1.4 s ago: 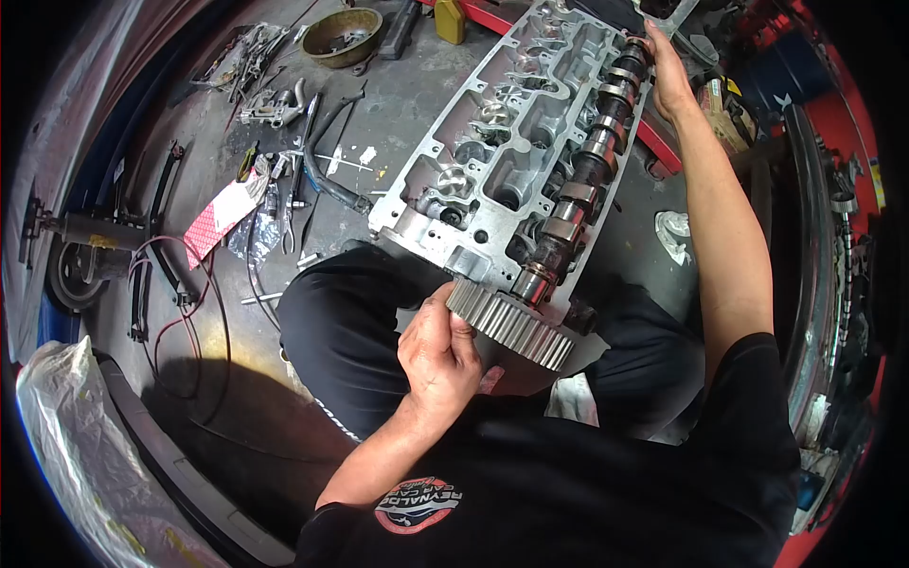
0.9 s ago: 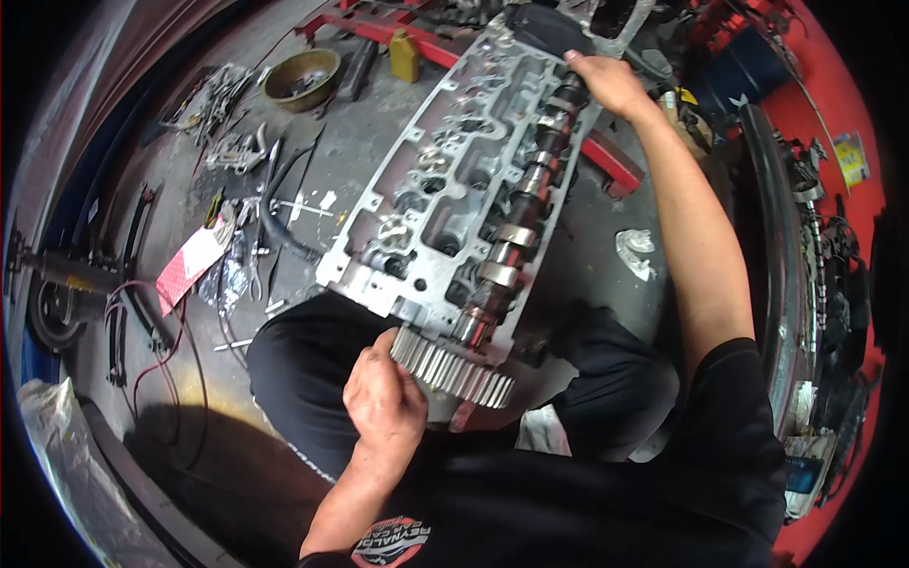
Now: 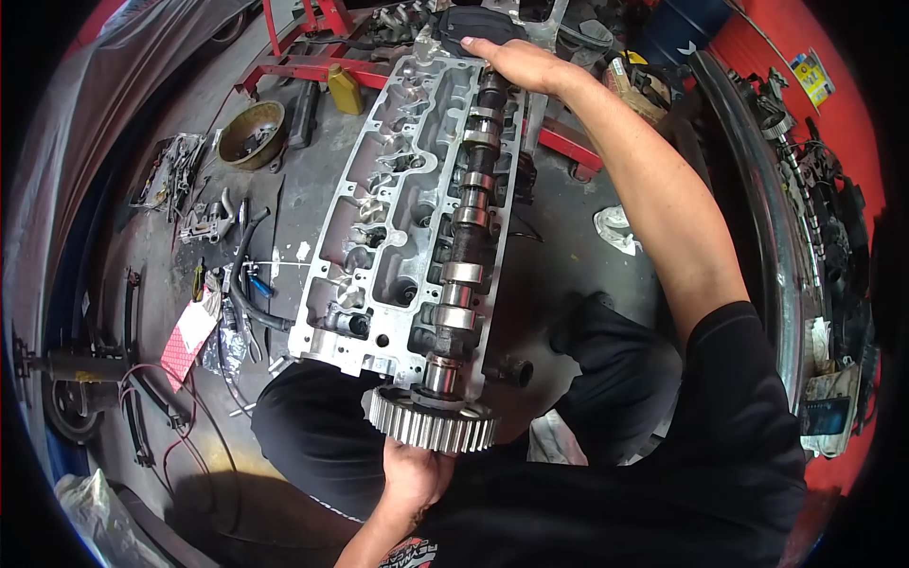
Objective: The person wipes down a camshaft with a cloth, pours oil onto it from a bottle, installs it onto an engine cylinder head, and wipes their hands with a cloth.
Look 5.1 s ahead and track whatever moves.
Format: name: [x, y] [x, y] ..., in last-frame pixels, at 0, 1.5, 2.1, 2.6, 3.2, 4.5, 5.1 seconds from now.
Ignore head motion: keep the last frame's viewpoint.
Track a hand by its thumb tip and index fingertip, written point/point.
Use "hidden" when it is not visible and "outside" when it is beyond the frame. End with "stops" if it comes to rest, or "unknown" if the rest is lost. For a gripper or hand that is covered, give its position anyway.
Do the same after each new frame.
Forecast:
camshaft with toothed gear: [466, 253] [481, 270] [466, 270] [519, 166] [445, 296] [427, 283] [416, 263]
left hand: [437, 420]/[435, 395] [429, 423]/[434, 402] [422, 415]/[429, 404] [412, 417]/[418, 392] [422, 388]/[439, 386] [408, 412]/[402, 389] [408, 406]/[406, 402]
right hand: [460, 46]/[491, 64] [494, 73]/[495, 70] [493, 74]/[492, 75] [500, 47]/[512, 35] [399, 425]/[413, 399] [404, 447]/[442, 401] [397, 453]/[418, 380]

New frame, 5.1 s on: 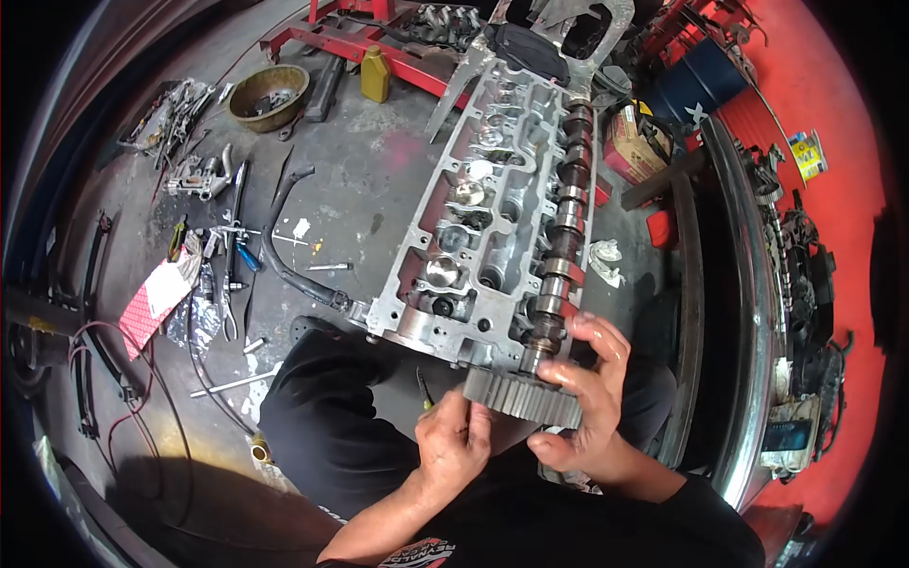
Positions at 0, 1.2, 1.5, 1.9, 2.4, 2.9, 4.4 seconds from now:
camshaft with toothed gear: [561, 251] [566, 252] [576, 246] [567, 277] [558, 274] [558, 266] [558, 266]
stained white cloth: [568, 479] [568, 479] [568, 479] [568, 479] [568, 479] [568, 479] [563, 443]
left hand: [479, 400]/[478, 395] [482, 403]/[478, 402] [483, 405]/[479, 394] [477, 399]/[471, 402] [491, 393]/[490, 400] [482, 408]/[468, 384] [565, 485]/[579, 461]
right hand: [515, 442]/[548, 364] [514, 438]/[557, 382] [525, 434]/[571, 379] [525, 427]/[567, 376] [571, 438]/[592, 341] [563, 451]/[577, 424] [566, 431]/[561, 406]

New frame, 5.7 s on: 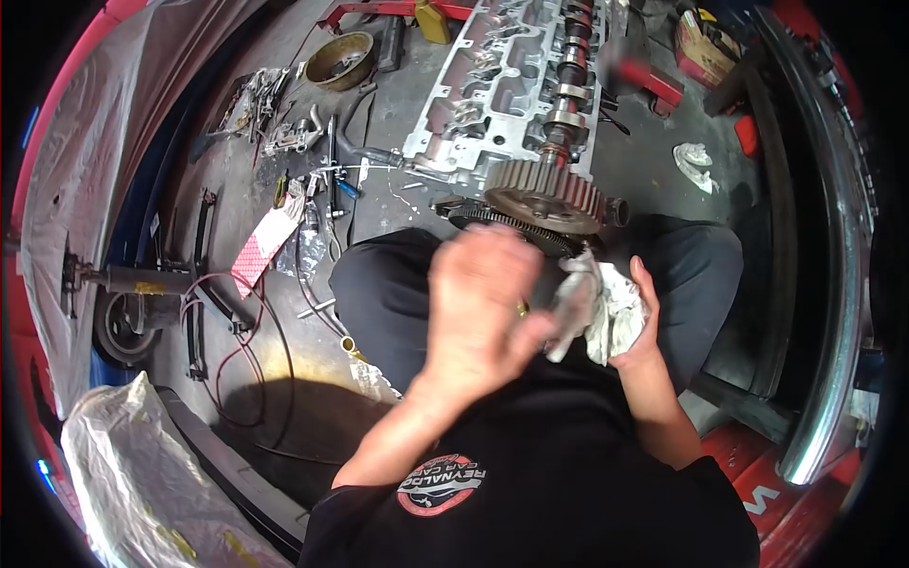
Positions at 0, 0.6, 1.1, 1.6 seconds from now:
stained white cloth: [596, 308] [569, 303] [582, 306] [590, 315]
left hand: [555, 320]/[535, 246] [563, 312]/[570, 289] [569, 340]/[569, 301] [568, 337]/[603, 308]
right hand: [637, 259]/[585, 258] [543, 352]/[545, 306] [584, 290]/[577, 272] [644, 279]/[565, 280]

